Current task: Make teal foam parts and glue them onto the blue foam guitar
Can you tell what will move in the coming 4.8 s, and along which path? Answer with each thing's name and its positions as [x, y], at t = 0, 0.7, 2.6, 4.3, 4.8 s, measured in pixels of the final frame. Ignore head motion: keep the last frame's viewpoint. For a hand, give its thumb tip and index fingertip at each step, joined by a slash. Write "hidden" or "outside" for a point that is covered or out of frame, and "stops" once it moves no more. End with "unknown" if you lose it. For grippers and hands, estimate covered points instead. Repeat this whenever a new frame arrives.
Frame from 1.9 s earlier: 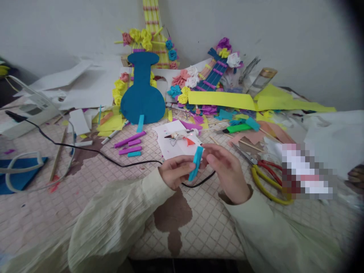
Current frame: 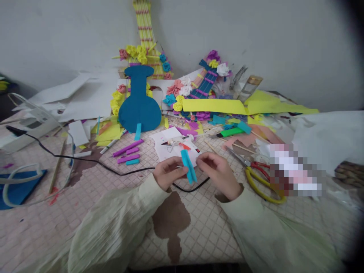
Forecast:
teal foam strip: [189, 167] [168, 155] [167, 160] [170, 164] [170, 164]
white hot glue gun: [180, 145] [192, 135] [236, 151] hidden hidden
left hand: [190, 169]/[187, 163] [169, 156]/[175, 148] [169, 157]/[168, 158] [171, 162]/[171, 164] [171, 161]/[171, 163]
right hand: [197, 162]/[197, 163] [197, 141]/[198, 139] [216, 158]/[217, 152] unknown

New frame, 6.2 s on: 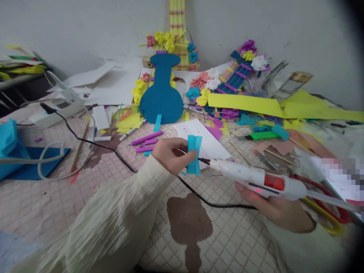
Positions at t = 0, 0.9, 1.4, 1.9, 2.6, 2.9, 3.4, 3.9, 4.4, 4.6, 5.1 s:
teal foam strip: [194, 155] [192, 151] [195, 152] [198, 156] [209, 170] [210, 172] [214, 172] [219, 161] [219, 161] [221, 163] [224, 165]
white hot glue gun: [259, 180] [256, 181] [266, 153] [246, 150] stops
left hand: [197, 153]/[195, 154] [195, 149]/[193, 151] [200, 150]/[196, 150] [202, 154]/[198, 155] [217, 170]/[216, 168] [217, 171]/[215, 171] [215, 171]/[218, 172] [230, 179]/[217, 163] [221, 169]/[212, 164] [220, 169]/[213, 166] [222, 170]/[216, 168]
right hand: [240, 184]/[245, 196] [240, 185]/[251, 200] [253, 152]/[248, 156] [258, 151]/[257, 159] [216, 169]/[210, 169] [216, 169]/[209, 171] [216, 166]/[210, 169] [226, 160]/[222, 165] [225, 162]/[222, 166] [223, 166]/[222, 168] [226, 167]/[225, 171]

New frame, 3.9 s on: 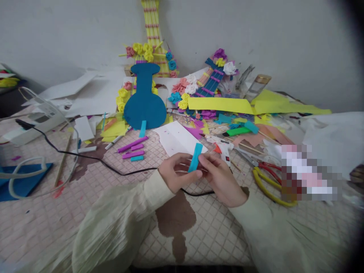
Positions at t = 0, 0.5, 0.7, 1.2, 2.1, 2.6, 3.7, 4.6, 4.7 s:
left hand: [203, 173]/[195, 161] [197, 166]/[191, 162] [196, 166]/[191, 163] [197, 165]/[193, 165] [197, 167]/[193, 165] [193, 163]/[191, 164] [195, 163]/[190, 169] [191, 159]/[189, 158] [191, 159]/[189, 159]
right hand: [200, 157]/[199, 162] [200, 159]/[198, 162] [198, 163]/[198, 164] [200, 163]/[200, 167] [199, 166]/[200, 168] [201, 166]/[198, 164] [199, 165]/[196, 166] [202, 157]/[198, 160] [204, 155]/[196, 160]

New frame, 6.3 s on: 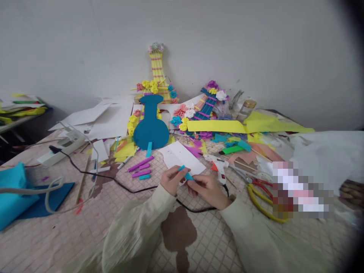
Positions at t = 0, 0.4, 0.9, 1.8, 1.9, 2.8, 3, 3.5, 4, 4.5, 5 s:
teal foam strip: [187, 176] [185, 175] [191, 171] [195, 176] [195, 177] [198, 181] [198, 181] [197, 180] [196, 182] [194, 181] [193, 180]
left hand: [188, 170]/[190, 172] [181, 166]/[184, 166] [184, 168]/[185, 166] [196, 178]/[195, 176] [198, 180]/[196, 178] [198, 185]/[199, 182] [198, 185]/[199, 182] [198, 183]/[197, 183] [198, 184]/[197, 183] [196, 182]/[195, 181] [195, 181]/[194, 180]
right hand: [188, 182]/[190, 192] [190, 179]/[189, 188] [196, 176]/[193, 170] [198, 173]/[196, 170] [201, 169]/[199, 168] [198, 174]/[196, 178] [198, 173]/[197, 178] [197, 175]/[198, 179] [196, 174]/[196, 178] [196, 175]/[199, 182] [197, 174]/[199, 181]

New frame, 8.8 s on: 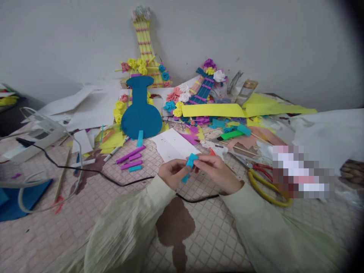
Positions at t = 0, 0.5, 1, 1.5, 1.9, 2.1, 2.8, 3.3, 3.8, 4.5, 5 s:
left hand: [192, 167]/[191, 166] [193, 168]/[192, 168] [191, 173]/[192, 173] [188, 175]/[191, 174] [188, 175]/[190, 175] [188, 174]/[190, 174] [186, 175]/[190, 172] [187, 174]/[189, 173] [187, 173]/[189, 172] [188, 170]/[189, 170] [190, 163]/[185, 161]
right hand: [193, 162]/[192, 170] [193, 161]/[193, 173] [195, 166]/[194, 170] [196, 169]/[193, 171] [197, 171]/[192, 172] [196, 171]/[192, 172] [196, 171]/[190, 172] [195, 169]/[191, 171] [196, 170]/[193, 173] [203, 157]/[204, 163] [216, 152]/[221, 160]

